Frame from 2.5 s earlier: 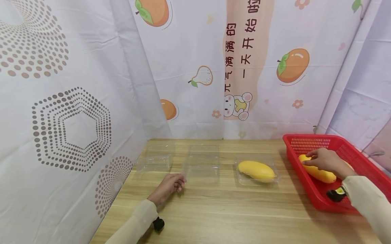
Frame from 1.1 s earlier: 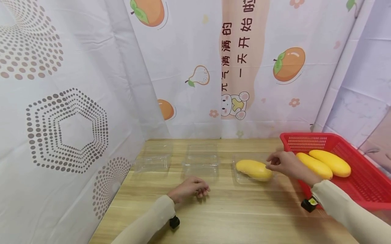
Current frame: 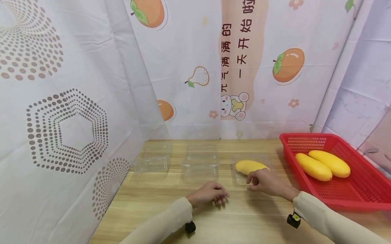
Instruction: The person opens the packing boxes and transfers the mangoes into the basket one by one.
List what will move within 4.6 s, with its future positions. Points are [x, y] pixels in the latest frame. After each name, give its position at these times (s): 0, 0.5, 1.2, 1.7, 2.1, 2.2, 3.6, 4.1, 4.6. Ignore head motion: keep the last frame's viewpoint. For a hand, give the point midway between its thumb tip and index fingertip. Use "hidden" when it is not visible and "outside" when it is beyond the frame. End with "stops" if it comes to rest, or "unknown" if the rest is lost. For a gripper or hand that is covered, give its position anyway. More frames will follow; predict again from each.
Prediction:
left hand: [227, 197] [234, 195] [237, 190] [237, 187] [239, 185] [239, 185] [237, 181] stops
right hand: [248, 189] [248, 191] [246, 182] [242, 182] [240, 180] [239, 179] stops

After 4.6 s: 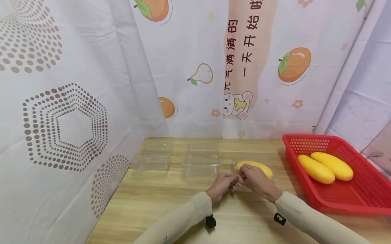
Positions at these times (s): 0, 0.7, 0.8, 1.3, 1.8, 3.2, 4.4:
right hand: [240, 178] [243, 173] [243, 173] [244, 167] [246, 161] [278, 144] [262, 169]

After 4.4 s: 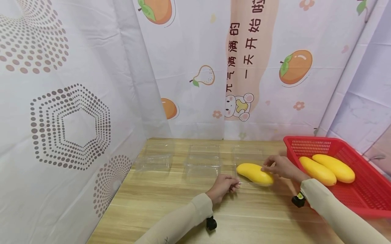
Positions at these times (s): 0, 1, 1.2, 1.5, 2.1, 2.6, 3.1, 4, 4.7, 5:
yellow mango: [255, 174] [255, 173] [255, 173] [255, 173] [254, 172] [254, 171] [255, 169] [258, 165] [262, 162] [265, 159]
right hand: [263, 170] [259, 177] [259, 177] [259, 179] [259, 178] [259, 177] [260, 174] [263, 169] [268, 166] [270, 164]

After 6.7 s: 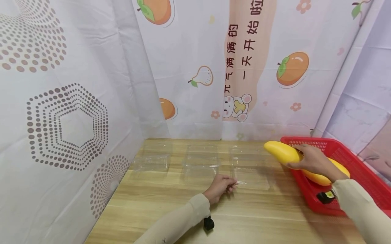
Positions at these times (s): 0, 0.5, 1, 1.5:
yellow mango: [284, 153] [294, 153] [305, 157] hidden
right hand: [289, 158] [300, 159] [312, 163] unknown

